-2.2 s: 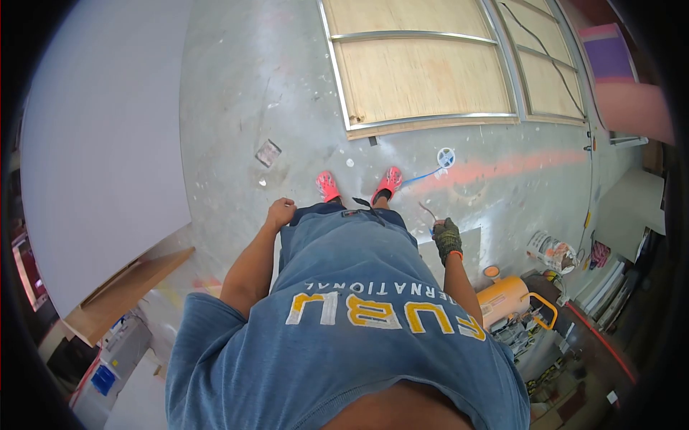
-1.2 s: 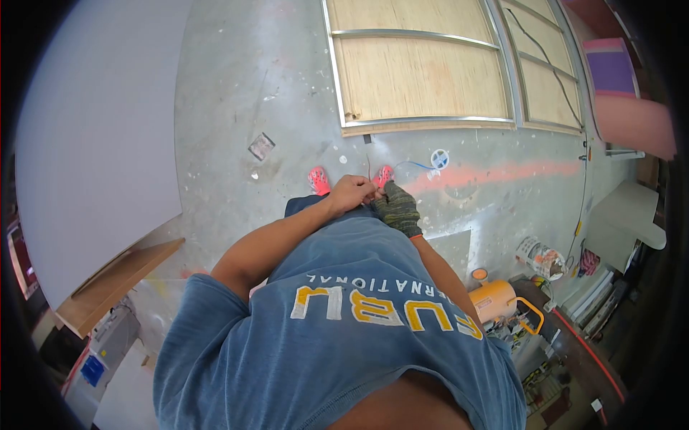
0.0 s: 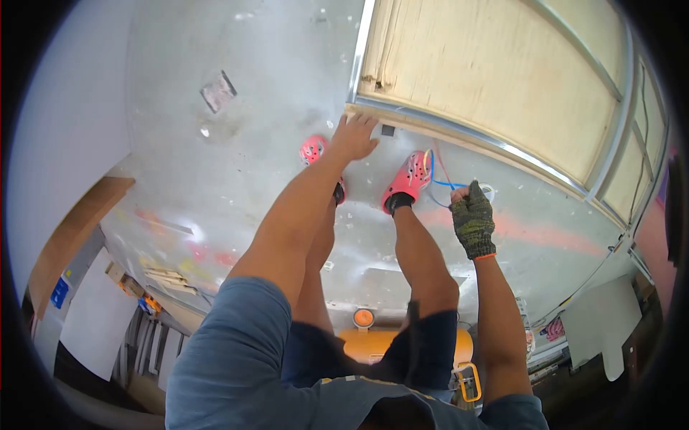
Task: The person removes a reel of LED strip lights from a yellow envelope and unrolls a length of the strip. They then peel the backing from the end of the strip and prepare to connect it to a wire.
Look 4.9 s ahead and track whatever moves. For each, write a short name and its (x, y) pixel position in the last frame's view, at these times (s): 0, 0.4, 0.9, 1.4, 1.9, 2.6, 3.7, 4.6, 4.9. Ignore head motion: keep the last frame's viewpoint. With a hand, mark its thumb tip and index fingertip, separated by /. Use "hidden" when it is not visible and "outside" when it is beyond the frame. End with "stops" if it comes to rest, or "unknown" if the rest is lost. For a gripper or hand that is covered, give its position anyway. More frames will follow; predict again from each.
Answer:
blue and yellow LED strip with wire leads: (450, 185) (408, 162) (389, 173) (384, 168) (437, 247) hidden hidden hidden hidden
left hand: (377, 141)/(375, 118) (311, 132)/(293, 126) (387, 163)/(389, 171) (366, 151)/(365, 153) (426, 258)/(427, 255) unknown
right hand: (454, 193)/(458, 195) (406, 174)/(412, 174) (395, 185)/(401, 180) (467, 229)/(473, 212) (428, 273)/(437, 264) unknown

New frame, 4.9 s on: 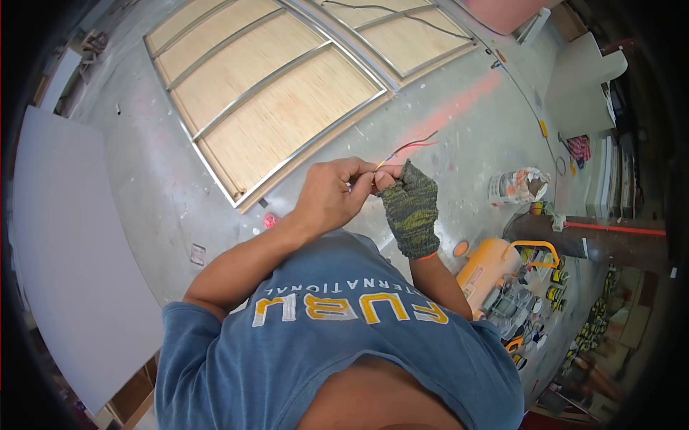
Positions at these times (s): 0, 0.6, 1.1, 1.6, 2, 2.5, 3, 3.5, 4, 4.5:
blue and yellow LED strip with wire leads: (380, 166) (382, 178) (379, 182) (373, 183) (373, 189) (361, 186) (364, 185) (368, 181) (347, 189) (348, 203)
left hand: (374, 176)/(375, 171) (371, 191)/(376, 186) (369, 196)/(373, 192) (368, 199)/(370, 193) (366, 203)/(371, 198) (356, 195)/(358, 192) (360, 196)/(361, 195) (360, 195)/(363, 194) (334, 187)/(338, 181) (340, 204)/(343, 200)
right hand: (378, 173)/(377, 173) (381, 185)/(379, 190) (377, 190)/(375, 192) (374, 189)/(371, 191) (370, 195)/(372, 198) (365, 190)/(362, 190) (365, 190)/(363, 191) (363, 190)/(366, 192) (385, 214)/(414, 170) (355, 216)/(359, 211)

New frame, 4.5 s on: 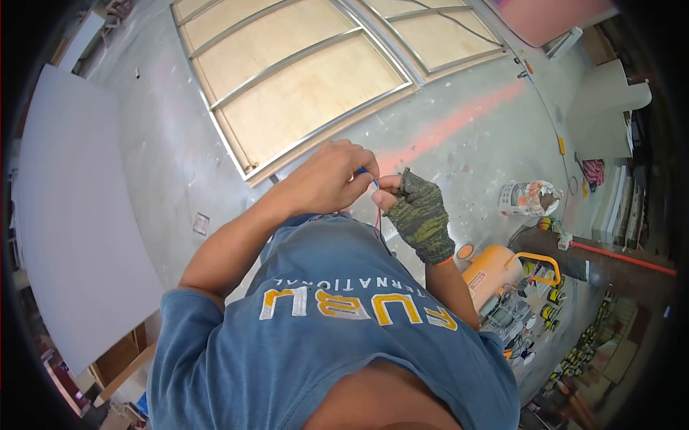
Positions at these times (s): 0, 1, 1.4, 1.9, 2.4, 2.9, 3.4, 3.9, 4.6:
blue and yellow LED strip with wire leads: (372, 178) (364, 177) (352, 177) (359, 184) (361, 181) (357, 177) (360, 173) stops
left hand: (365, 178)/(368, 175) (357, 191)/(356, 192) (356, 195)/(358, 199) (357, 194)/(359, 198) (359, 191)/(359, 194) (359, 183)/(359, 192) (359, 186)/(359, 191) stops
right hand: (378, 193)/(382, 189) (368, 195)/(368, 186) (367, 198)/(365, 193) (364, 199)/(365, 196) (364, 197)/(364, 196) (362, 192)/(362, 190) (364, 187)/(364, 178) stops

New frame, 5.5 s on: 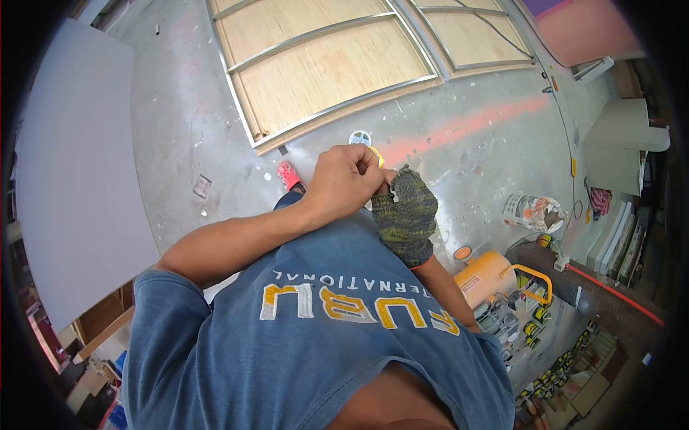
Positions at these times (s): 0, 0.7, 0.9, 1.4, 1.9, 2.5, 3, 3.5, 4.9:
blue and yellow LED strip with wire leads: (380, 158) (383, 159) (384, 155) (387, 151) (384, 145) (384, 142) (387, 144) (385, 148) (381, 150)
left hand: (380, 167)/(376, 177) (379, 172)/(377, 176) (382, 165)/(380, 173) (382, 161)/(381, 166) (380, 159)/(380, 162) (380, 153)/(380, 159) (386, 157)/(384, 163) (382, 161)/(381, 168) (376, 162)/(375, 167)
right hand: (376, 180)/(378, 175) (384, 175)/(384, 169) (384, 173)/(384, 166) (386, 167)/(391, 159) (386, 165)/(389, 158) (384, 159)/(386, 153) (390, 160)/(392, 153) (388, 166)/(388, 159) (382, 167)/(383, 162)

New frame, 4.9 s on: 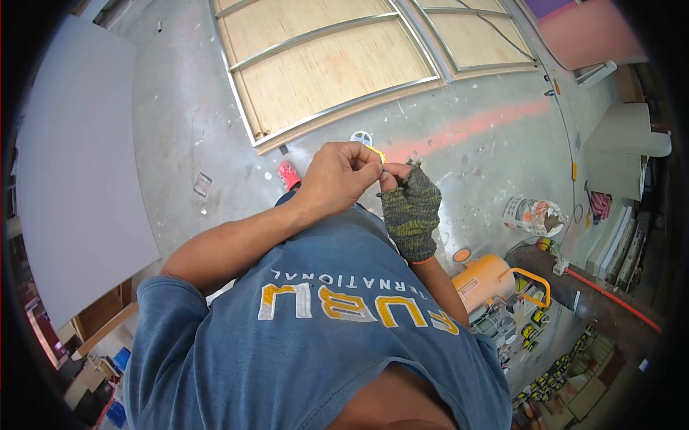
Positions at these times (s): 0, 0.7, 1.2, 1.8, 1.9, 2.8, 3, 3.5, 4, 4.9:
blue and yellow LED strip with wire leads: (381, 156) (381, 156) (380, 155) (374, 154) (373, 154) (377, 153) (376, 153) (377, 159) (371, 169) (369, 172)
left hand: (376, 168)/(374, 173) (380, 170)/(380, 172) (384, 167)/(382, 173) (374, 164)/(373, 172) (374, 164)/(372, 172) (376, 162)/(378, 168) (374, 162)/(375, 168) (374, 166)/(365, 164) (364, 181)/(359, 179) (370, 174)/(369, 183)
right hand: (382, 173)/(383, 168) (383, 171)/(387, 165) (386, 173)/(385, 163) (375, 172)/(375, 169) (376, 172)/(377, 171) (382, 169)/(380, 164) (381, 169)/(380, 162) (381, 171)/(381, 170) (369, 178)/(371, 184) (368, 182)/(368, 187)

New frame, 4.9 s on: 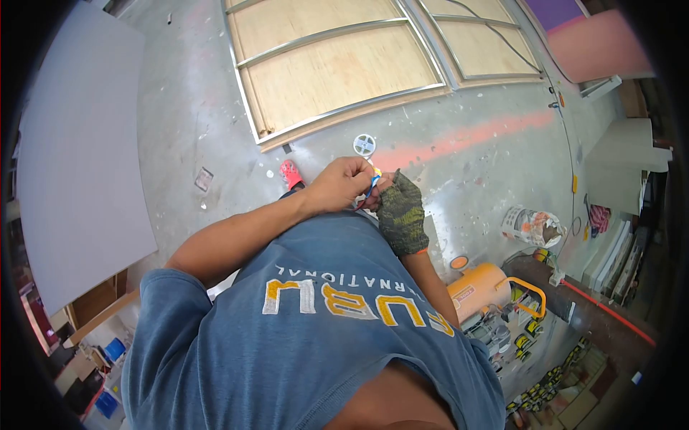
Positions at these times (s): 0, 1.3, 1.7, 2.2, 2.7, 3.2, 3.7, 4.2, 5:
blue and yellow LED strip with wire leads: (377, 174) (376, 170) (378, 167) (379, 167) (370, 157) (376, 163) (380, 154) (379, 151) (379, 143)
left hand: (378, 176)/(376, 185) (371, 177)/(363, 173) (371, 177)/(370, 178) (374, 177)/(367, 172) (364, 162)/(359, 167) (370, 165)/(362, 168) (377, 163)/(372, 166) (375, 158)/(367, 155) (372, 143)/(373, 150)
right hand: (376, 184)/(374, 189) (365, 201)/(368, 190) (378, 180)/(374, 184) (374, 191)/(370, 185) (386, 169)/(381, 173) (376, 169)/(376, 175) (381, 163)/(377, 168) (380, 163)/(378, 168) (382, 155)/(379, 150)

